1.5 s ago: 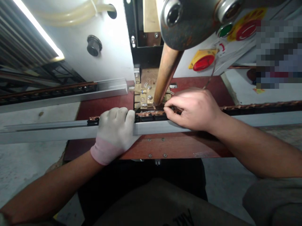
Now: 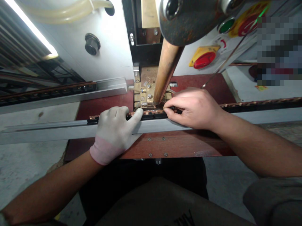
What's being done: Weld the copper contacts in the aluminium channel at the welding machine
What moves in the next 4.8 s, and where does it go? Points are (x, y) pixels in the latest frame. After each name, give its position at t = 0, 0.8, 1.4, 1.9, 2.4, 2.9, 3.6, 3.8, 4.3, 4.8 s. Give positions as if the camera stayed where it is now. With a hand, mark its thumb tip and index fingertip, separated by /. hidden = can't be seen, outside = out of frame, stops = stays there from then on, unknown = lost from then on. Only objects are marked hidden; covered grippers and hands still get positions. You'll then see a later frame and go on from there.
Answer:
thin brazing rod: (226, 60) (207, 61) (192, 77) (210, 69) (212, 64) (221, 62) (215, 60) (216, 63) (219, 64) (215, 63)
left hand: (142, 130)/(139, 111) (138, 198)/(137, 185) unknown

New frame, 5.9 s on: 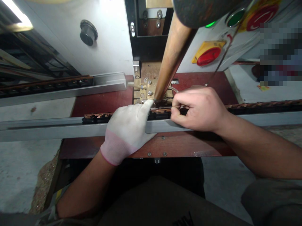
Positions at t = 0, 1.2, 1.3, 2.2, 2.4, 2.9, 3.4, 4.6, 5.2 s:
aluminium channel with copper contacts: (157, 124) (157, 123) (157, 123) (157, 123) (156, 123) (157, 123) (157, 116) (154, 117) (154, 121)
thin brazing rod: (221, 61) (220, 60) (220, 60) (219, 61) (219, 61) (223, 60) (229, 54) (232, 55) (238, 56)
left hand: (158, 127)/(152, 102) (158, 129)/(152, 110) (158, 128)/(152, 109) (160, 129)/(152, 108) (159, 129)/(152, 109) (158, 129)/(147, 111) (154, 128)/(134, 110) (137, 125)/(123, 114) (144, 123)/(130, 115)
right hand: (173, 109)/(178, 113) (170, 109)/(176, 117) (170, 110)/(173, 117) (170, 111)/(173, 116) (170, 110)/(173, 116) (170, 108)/(170, 114) (166, 101)/(168, 108) (170, 100)/(172, 106) (171, 101)/(170, 107)

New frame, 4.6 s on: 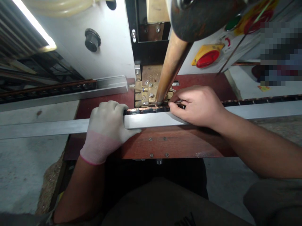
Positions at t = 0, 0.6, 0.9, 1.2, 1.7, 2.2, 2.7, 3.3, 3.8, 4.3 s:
aluminium channel with copper contacts: (156, 118) (156, 123) (158, 124) stops
thin brazing rod: (230, 58) (236, 59) (234, 60) (235, 62) (232, 63) (226, 61) (225, 62) (226, 61) (225, 62) (223, 62)
left hand: (139, 126)/(125, 116) (146, 125)/(132, 116) (145, 124)/(137, 115) (147, 124)/(137, 113) stops
right hand: (170, 101)/(172, 108) (171, 103)/(171, 109) (171, 105)/(172, 110) (171, 106)/(172, 113) (171, 105)/(171, 112) (169, 109)/(169, 115) (169, 108)/(169, 116) (170, 105)/(168, 109) (170, 104)/(168, 108) (169, 108)/(170, 114)

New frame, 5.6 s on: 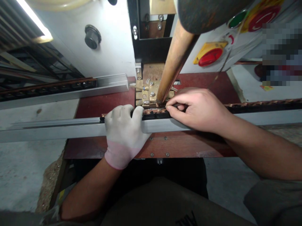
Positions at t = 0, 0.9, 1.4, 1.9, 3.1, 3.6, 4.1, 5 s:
aluminium channel with copper contacts: (160, 123) (161, 122) (161, 123) (161, 123) (159, 115) (155, 116) (156, 119) (161, 121)
thin brazing rod: (226, 58) (228, 62) (228, 64) (228, 65) (231, 56) (231, 56) (235, 57) (227, 56)
left hand: (146, 121)/(140, 113) (147, 121)/(142, 114) (147, 122)/(142, 115) (147, 121)/(142, 115) (144, 124)/(133, 111) (139, 125)/(126, 113) (144, 125)/(128, 114) (151, 125)/(140, 114)

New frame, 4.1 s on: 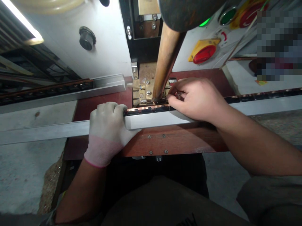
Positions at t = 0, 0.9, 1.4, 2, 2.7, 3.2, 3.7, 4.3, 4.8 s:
thin brazing rod: (226, 53) (219, 52) (220, 54) (222, 56) (222, 56) (221, 56) (220, 57) (219, 56) (218, 53)
left hand: (142, 124)/(126, 113) (149, 123)/(138, 113) stops
right hand: (170, 94)/(167, 99) (169, 98)/(169, 105) (168, 102)/(166, 108) (166, 102)/(163, 108) (166, 101)/(168, 109) (165, 101)/(177, 107) (164, 101)/(177, 107) (165, 102)/(166, 109) (167, 103)/(167, 109)

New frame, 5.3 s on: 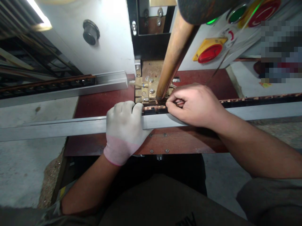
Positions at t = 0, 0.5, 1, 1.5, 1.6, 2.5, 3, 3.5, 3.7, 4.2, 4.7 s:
aluminium channel with copper contacts: (160, 119) (160, 118) (160, 119) (160, 118) (160, 118) (160, 113) (156, 113) (158, 113) (159, 117) (164, 118) (162, 119)
thin brazing rod: (227, 53) (220, 55) (223, 56) (222, 53) (226, 55) (224, 57) (228, 56) (218, 60) (221, 63) (232, 58) hidden
left hand: (151, 122)/(140, 113) (151, 122)/(140, 113) (152, 122)/(140, 113) (152, 122)/(139, 113) (152, 122)/(139, 113) (151, 120)/(137, 110) (140, 123)/(129, 110) (142, 124)/(127, 110) (144, 126)/(126, 113) (140, 125)/(128, 113) (140, 126)/(129, 113)
right hand: (168, 103)/(168, 109) (169, 102)/(166, 109) (167, 103)/(166, 108) (165, 102)/(165, 109) (165, 102)/(166, 107) (168, 98)/(164, 97) (169, 98)/(166, 95) (169, 98)/(166, 99) (168, 101)/(166, 103) stops

